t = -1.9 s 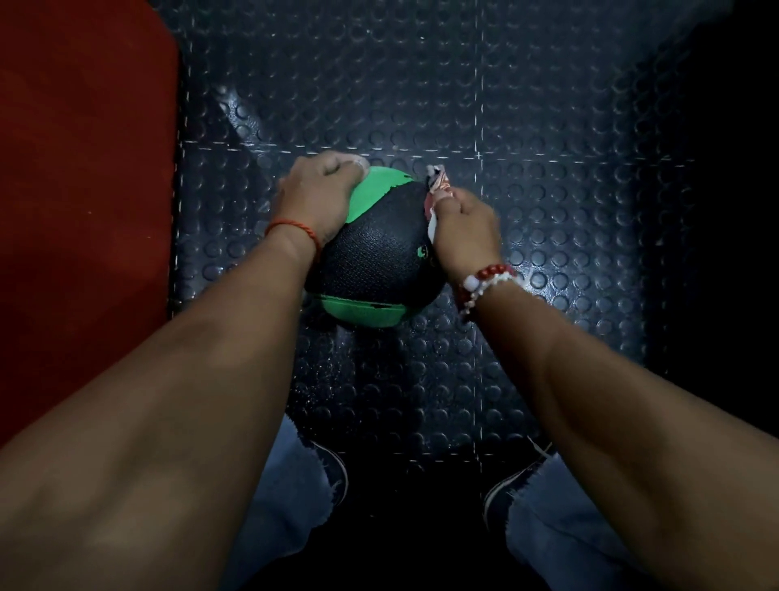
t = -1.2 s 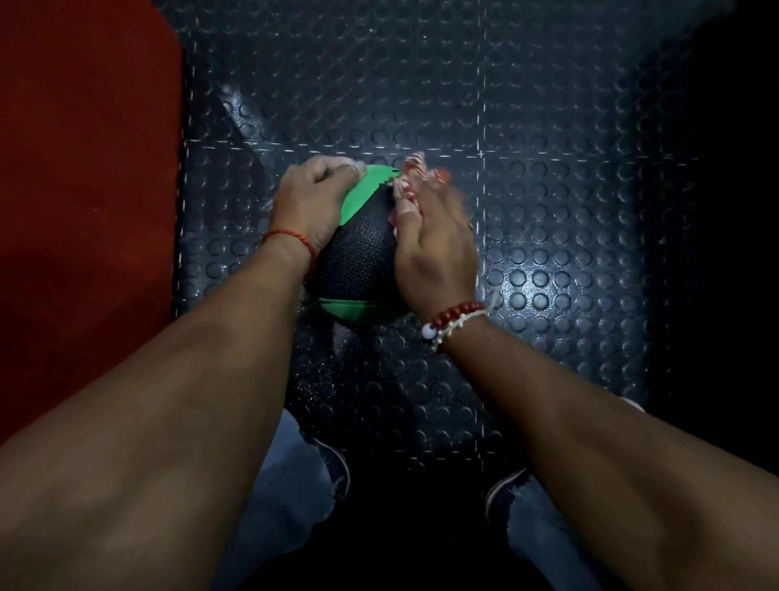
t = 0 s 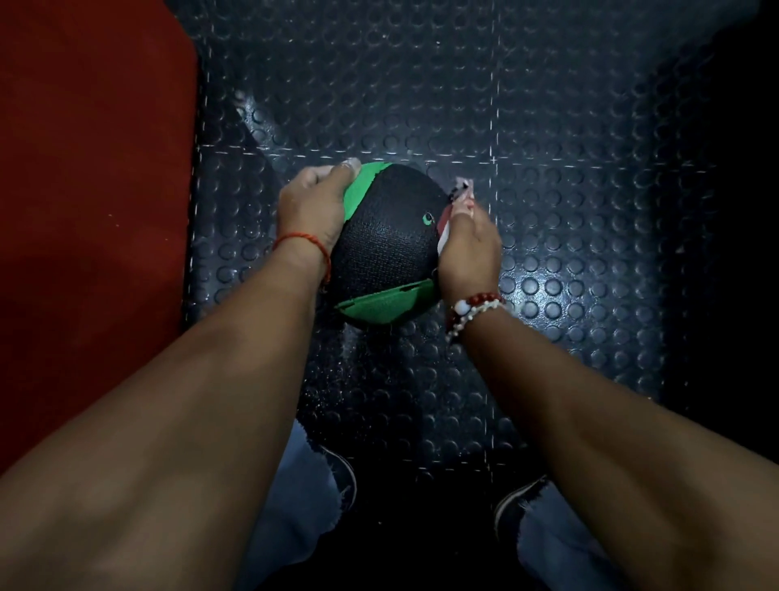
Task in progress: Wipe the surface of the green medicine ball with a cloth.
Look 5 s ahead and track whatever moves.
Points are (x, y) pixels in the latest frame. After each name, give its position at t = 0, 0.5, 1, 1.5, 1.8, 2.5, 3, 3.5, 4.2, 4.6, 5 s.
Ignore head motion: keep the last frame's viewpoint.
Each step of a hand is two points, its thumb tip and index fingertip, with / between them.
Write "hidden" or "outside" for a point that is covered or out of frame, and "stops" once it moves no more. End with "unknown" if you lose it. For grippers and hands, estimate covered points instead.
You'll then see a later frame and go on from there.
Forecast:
green and black medicine ball: (386, 244) (387, 244) (381, 242) (383, 244) (374, 244) (403, 232) (421, 234) (424, 238) (432, 234) (428, 235) (422, 240)
red and white patterned cloth: (455, 210) (456, 205) (433, 186) (435, 182) (414, 180) (488, 187) (454, 160) (454, 162) (486, 171) (471, 169) (452, 166)
left hand: (362, 157)/(354, 173) (358, 159)/(352, 175) (357, 158)/(351, 176) (361, 161)/(353, 176) (360, 159)/(357, 174) (377, 162)/(379, 166) (418, 162)/(418, 163) (412, 165)/(412, 163) (419, 159)/(419, 160) (418, 163)/(416, 162) (410, 165)/(405, 157)
right hand: (466, 203)/(445, 214) (468, 194)/(441, 215) (438, 169)/(416, 189) (441, 167)/(426, 193) (412, 176)/(402, 164) (490, 188)/(472, 217) (446, 174)/(442, 153) (447, 172)/(445, 151) (494, 164)/(477, 178) (481, 147)/(465, 178) (445, 169)/(438, 157)

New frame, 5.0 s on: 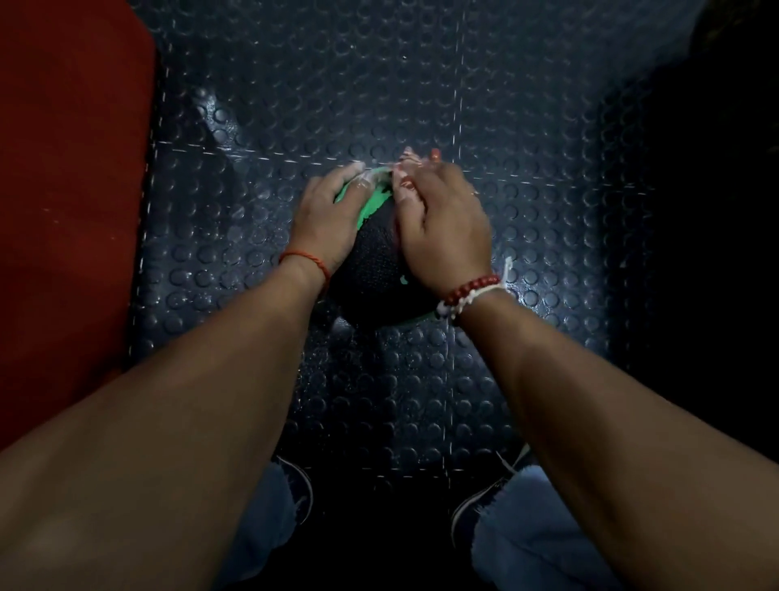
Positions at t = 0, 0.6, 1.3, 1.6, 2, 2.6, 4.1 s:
red and white patterned cloth: (411, 177) (455, 204) (431, 203) (438, 198) (417, 192) (426, 189) (437, 210)
right hand: (404, 179)/(399, 168) (466, 185)/(445, 211) (426, 208)/(420, 186) (449, 181)/(439, 183) (408, 207)/(406, 181) (430, 180)/(423, 167) (427, 218)/(435, 187)

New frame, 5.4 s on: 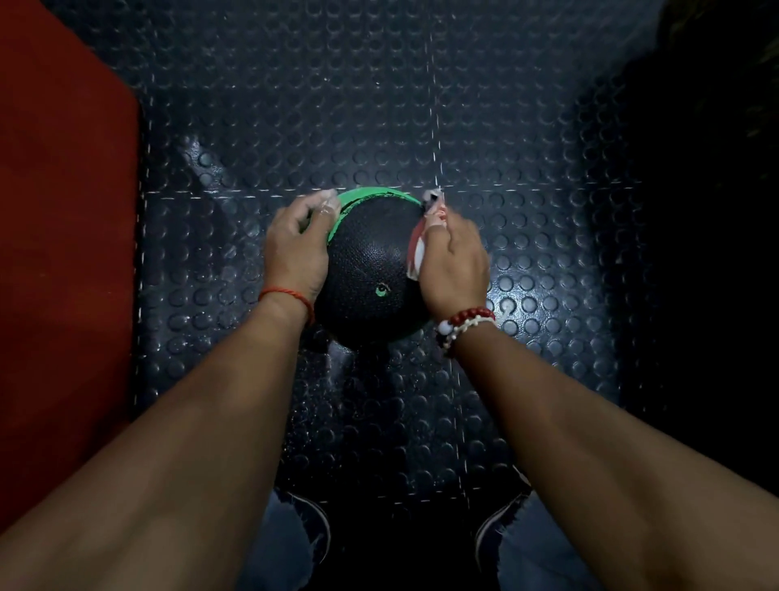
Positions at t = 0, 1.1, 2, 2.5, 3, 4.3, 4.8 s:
green and black medicine ball: (370, 266) (374, 267) (375, 268) (380, 270) (381, 268) (389, 268) (388, 269)
red and white patterned cloth: (428, 227) (445, 234) (398, 193) (403, 194) (401, 201) (430, 227) (417, 224)
left hand: (338, 201)/(344, 193) (340, 202)/(346, 191) (350, 206)/(352, 193) (354, 207)/(356, 194) (350, 199)/(359, 189) (365, 194)/(370, 187) (366, 198)/(373, 187)
right hand: (441, 214)/(426, 213) (456, 222)/(430, 233) (394, 196)/(386, 197) (399, 188)/(397, 186) (402, 184)/(395, 192) (432, 229)/(420, 211) (417, 244)/(408, 227)

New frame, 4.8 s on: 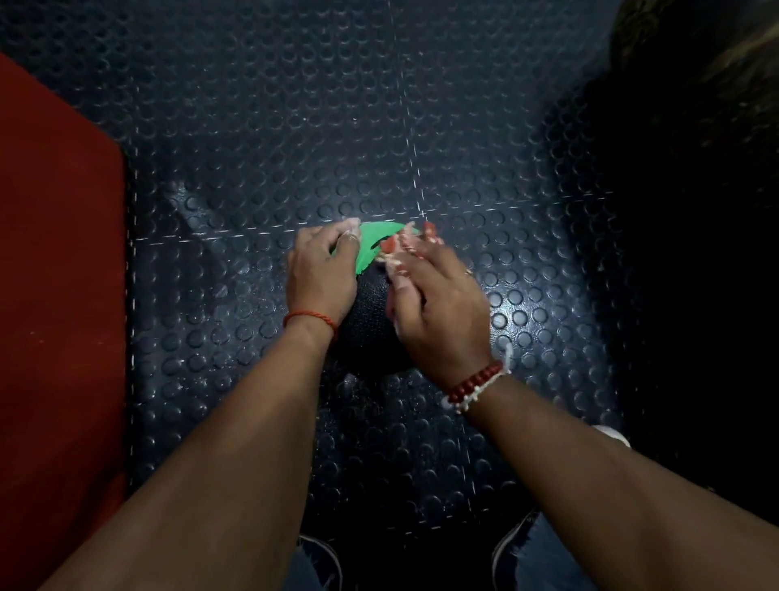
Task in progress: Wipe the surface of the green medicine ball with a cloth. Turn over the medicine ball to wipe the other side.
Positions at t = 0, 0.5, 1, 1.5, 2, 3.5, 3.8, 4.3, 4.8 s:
green and black medicine ball: (379, 297) (376, 300) (371, 304) (371, 313) (365, 298) (383, 309) (380, 313) (379, 320) (383, 322)
red and white patterned cloth: (403, 253) (428, 265) (434, 262) (438, 267) (400, 231) (423, 244) (395, 245) (410, 241) (404, 243)
left hand: (352, 230)/(358, 219) (356, 232)/(356, 226) (330, 241)/(341, 228) (333, 256)/(344, 238) (319, 239)/(318, 231) (358, 242)/(348, 228) (347, 247)/(348, 232) (347, 259)/(354, 241) (358, 259)/(363, 241)
right hand: (405, 273)/(395, 256) (432, 249)/(425, 241) (441, 250)/(416, 267) (443, 265)/(425, 287) (395, 240)/(385, 218) (424, 250)/(414, 229) (398, 229)/(397, 217) (418, 236)/(403, 239) (414, 235)/(397, 236)

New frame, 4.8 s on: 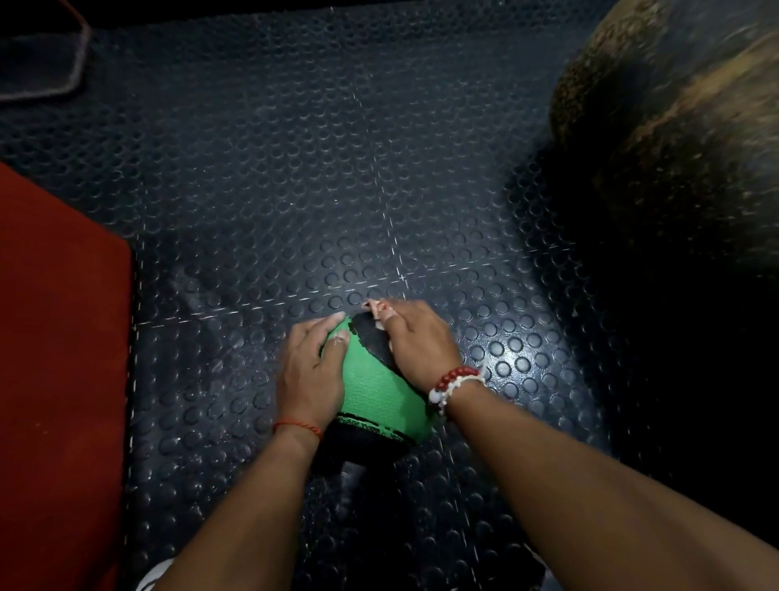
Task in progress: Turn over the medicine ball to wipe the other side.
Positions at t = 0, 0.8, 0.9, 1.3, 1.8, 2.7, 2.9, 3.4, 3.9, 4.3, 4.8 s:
red and white patterned cloth: (380, 312) (391, 335) (373, 329) (410, 344) (411, 325) (379, 339) (399, 327) (415, 328) (419, 331) (405, 318) (391, 316)
left hand: (338, 331)/(344, 313) (341, 322)/(348, 309) (340, 323)/(352, 313) (344, 323)/(353, 307) (347, 324)/(358, 308) (341, 322)/(355, 312) (348, 319)/(360, 304) (347, 321)/(357, 307) (341, 324)/(354, 309) (351, 325)/(356, 310) (340, 328)/(349, 311)
right hand: (387, 305)/(374, 306) (384, 346)/(399, 300) (374, 332)/(373, 292) (416, 342)/(422, 315) (420, 305)/(410, 337) (375, 319)/(373, 307) (412, 309)/(412, 322) (423, 315)/(414, 328) (424, 322)/(413, 335) (407, 306)/(396, 335) (395, 302)/(386, 328)

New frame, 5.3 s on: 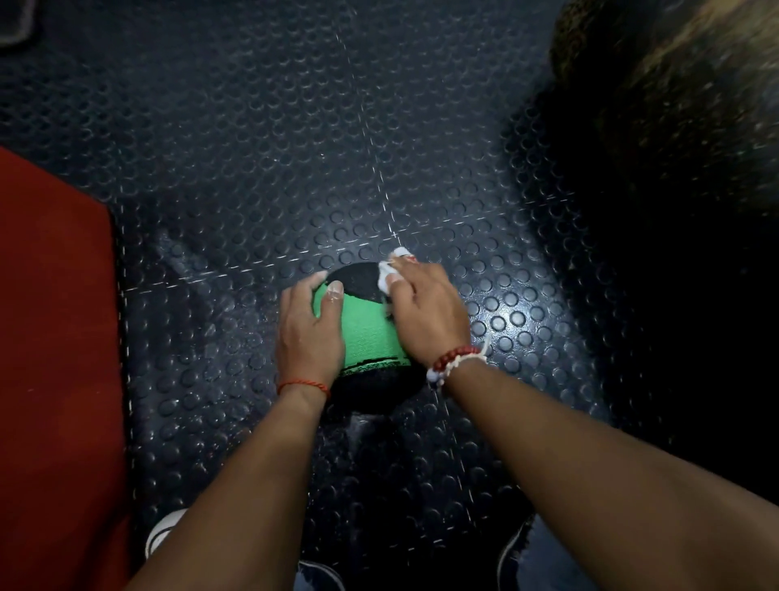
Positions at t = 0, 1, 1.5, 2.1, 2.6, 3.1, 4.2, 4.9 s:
green and black medicine ball: (369, 338) (355, 331) (350, 325) (341, 325) (340, 324) (325, 339) (310, 342) (310, 340)
red and white patterned cloth: (396, 269) (378, 287) (378, 266) (364, 264) (360, 256) (347, 273) (329, 289) (361, 275)
left hand: (332, 283)/(326, 273) (317, 277)/(305, 281) (300, 272)/(295, 284) (285, 279)/(290, 293) (285, 276)/(292, 292) (257, 275)/(273, 286) (253, 285)/(269, 297) (251, 288)/(264, 300)
right hand: (394, 272)/(391, 256) (360, 306)/(371, 266) (371, 280)/(368, 255) (358, 279)/(357, 253) (352, 266)/(350, 245) (340, 287)/(336, 265) (315, 307)/(317, 276) (356, 276)/(359, 259)

